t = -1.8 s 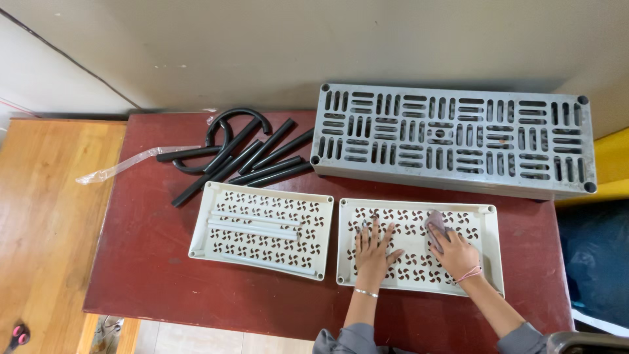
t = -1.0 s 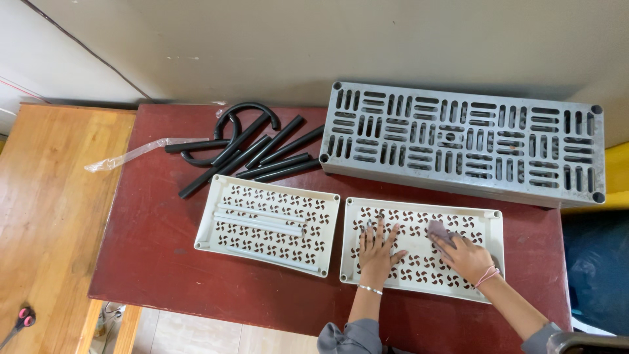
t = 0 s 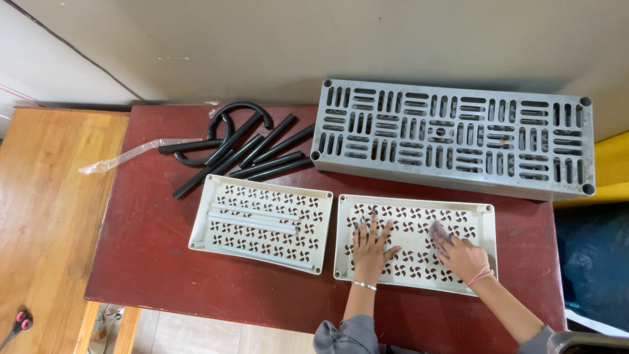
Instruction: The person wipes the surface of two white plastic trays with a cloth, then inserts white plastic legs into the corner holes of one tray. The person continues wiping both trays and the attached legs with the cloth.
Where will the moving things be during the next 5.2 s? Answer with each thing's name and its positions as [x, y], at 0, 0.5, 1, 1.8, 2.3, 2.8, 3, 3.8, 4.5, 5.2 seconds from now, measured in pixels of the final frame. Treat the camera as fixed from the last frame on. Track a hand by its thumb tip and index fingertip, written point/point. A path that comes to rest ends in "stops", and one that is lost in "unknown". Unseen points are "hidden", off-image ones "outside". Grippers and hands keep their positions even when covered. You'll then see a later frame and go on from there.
mauve cleaning cloth: [439, 235] [444, 242] [439, 245] [428, 245] [436, 229] [425, 235] [428, 251] [432, 245] [454, 238] [491, 228]
left hand: [401, 246]/[391, 220] [402, 246]/[393, 220] [401, 246]/[391, 220] [402, 245]/[392, 219] [400, 245]/[390, 219] [399, 244]/[389, 218] [399, 245]/[389, 219] [400, 245]/[390, 218] [401, 245]/[391, 219] [331, 224]/[325, 209]
right hand: [437, 254]/[438, 238] [438, 261]/[438, 243] [438, 266]/[434, 249] [427, 263]/[422, 235] [435, 246]/[435, 222] [431, 248]/[428, 231] [436, 267]/[425, 246] [438, 261]/[424, 242] [462, 248]/[447, 229] [495, 239]/[493, 220]

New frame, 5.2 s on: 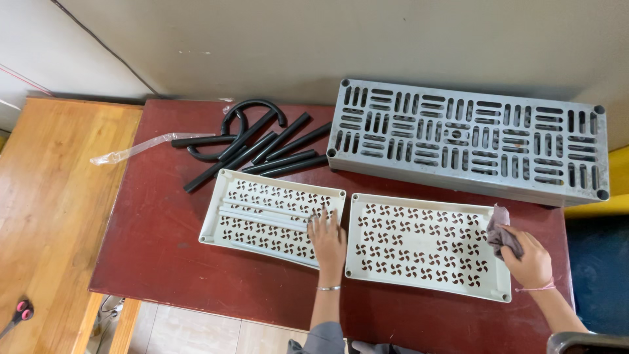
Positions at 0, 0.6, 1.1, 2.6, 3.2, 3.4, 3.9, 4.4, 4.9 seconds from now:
mauve cleaning cloth: [501, 234] [531, 248] [520, 251] [523, 258] stops
white plastic leg tube: [262, 221] [262, 221] [264, 217] [338, 204] [347, 194] [351, 192] [347, 184] [359, 181] [356, 180]
left hand: [340, 224]/[334, 209] [287, 226]/[289, 210] [285, 223]/[281, 208] [335, 204]/[340, 201] [344, 193]/[347, 190] [348, 190]/[351, 185] [342, 180]/[345, 172] [375, 173]/[364, 178] [367, 169]/[365, 184]
right hand: [504, 245]/[503, 227] [527, 243]/[540, 234] [532, 241]/[532, 235] [415, 277]/[421, 233] stops

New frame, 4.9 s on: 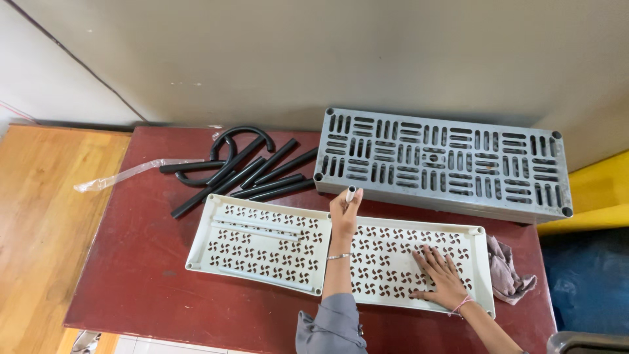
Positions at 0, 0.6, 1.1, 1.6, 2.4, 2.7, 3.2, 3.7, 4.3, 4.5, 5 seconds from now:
white plastic leg tube: [347, 201] [355, 202] [359, 200] [352, 199] [349, 198] stops
left hand: [358, 190]/[356, 204] [361, 189]/[358, 203] [375, 191]/[365, 206] [366, 185]/[362, 187] [364, 182]/[351, 201] [364, 186]/[364, 192] [366, 189]/[354, 200] [362, 181]/[358, 193] [358, 188]/[348, 203] [354, 193]/[355, 196] [362, 192]/[353, 208]

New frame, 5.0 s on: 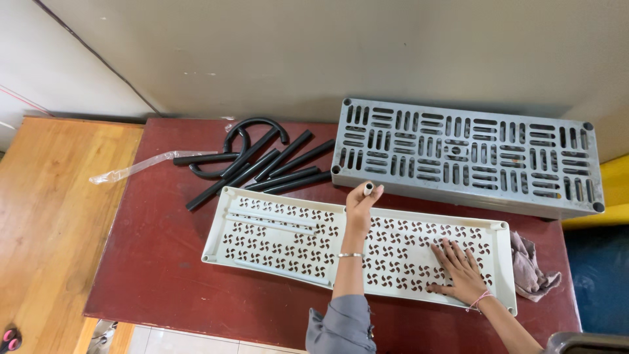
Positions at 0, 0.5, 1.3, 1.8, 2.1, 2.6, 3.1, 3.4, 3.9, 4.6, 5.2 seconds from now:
white plastic leg tube: [270, 225] [270, 225] [277, 223] [338, 292] [425, 290] [554, 229] [564, 232] [559, 227] [534, 221] [550, 214] [573, 225]
left hand: [380, 186]/[370, 201] [317, 230]/[313, 212] [315, 241]/[317, 230] [351, 296]/[341, 296] [435, 285]/[425, 275] [434, 260]/[428, 235] [431, 273]/[417, 238] stops
right hand: [425, 291]/[430, 243] [427, 290]/[431, 243] [424, 289]/[428, 242] [438, 263]/[437, 241] [423, 281]/[420, 240] [528, 224]/[532, 216] [530, 228]/[531, 224] [527, 223]/[530, 221] [508, 212]/[522, 218] [523, 206]/[519, 201] [555, 199]/[555, 229]

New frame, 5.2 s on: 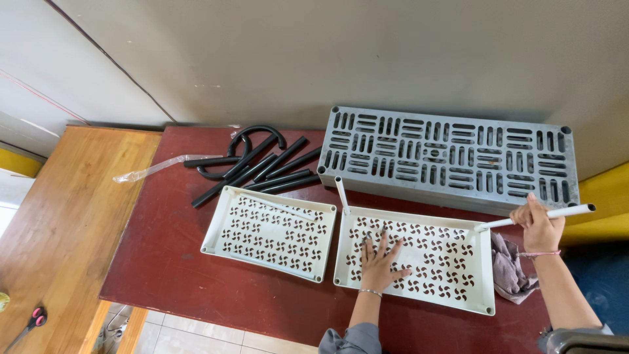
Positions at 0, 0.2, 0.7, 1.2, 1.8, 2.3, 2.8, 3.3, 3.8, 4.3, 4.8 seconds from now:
white plastic leg tube: [537, 217] [536, 219] [540, 218] [525, 224] [517, 215] [540, 220] [482, 218] [496, 211] [448, 231] [472, 223] [537, 215]
left hand: [413, 271]/[402, 238] [413, 272]/[402, 239] [414, 273]/[402, 240] [413, 271]/[402, 240] [414, 272]/[403, 241] [414, 271]/[403, 240] [416, 271]/[405, 239] [416, 271]/[404, 239] [455, 271]/[453, 250] [452, 260]/[432, 226] [420, 275]/[408, 242]
right hand: [532, 196]/[533, 226] [534, 197]/[532, 227] [533, 198]/[539, 225] [525, 205]/[513, 226] [515, 195]/[512, 216] [537, 201]/[529, 220] [482, 198]/[481, 218] [482, 201]/[484, 210] [448, 210]/[445, 206] [465, 234]/[458, 225] [521, 203]/[519, 230]

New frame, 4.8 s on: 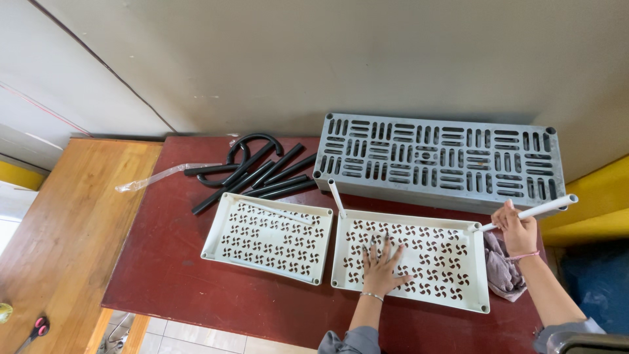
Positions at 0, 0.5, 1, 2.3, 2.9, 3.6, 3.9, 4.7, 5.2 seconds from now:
white plastic leg tube: [526, 213] [521, 219] [508, 214] [514, 206] [517, 208] [511, 207] [509, 204] [508, 202] [497, 205]
white plastic leg tube: [275, 211] [275, 211] [275, 211] [275, 211] [276, 211] [284, 217] [289, 198] [288, 191] [319, 230]
left hand: [414, 276]/[402, 243] [414, 276]/[402, 244] [415, 278]/[403, 245] [326, 223]/[323, 219] [310, 228]/[310, 215] [317, 215]/[314, 205] [292, 190]/[287, 187] [293, 162]/[284, 158] [290, 208]/[290, 197]
right hand: [510, 202]/[509, 228] [507, 203]/[503, 228] [491, 203]/[483, 220] [495, 194]/[484, 209] [497, 197]/[485, 213] [490, 196]/[486, 211] [471, 217]/[483, 202] [473, 225]/[484, 206] [465, 240]/[477, 231]

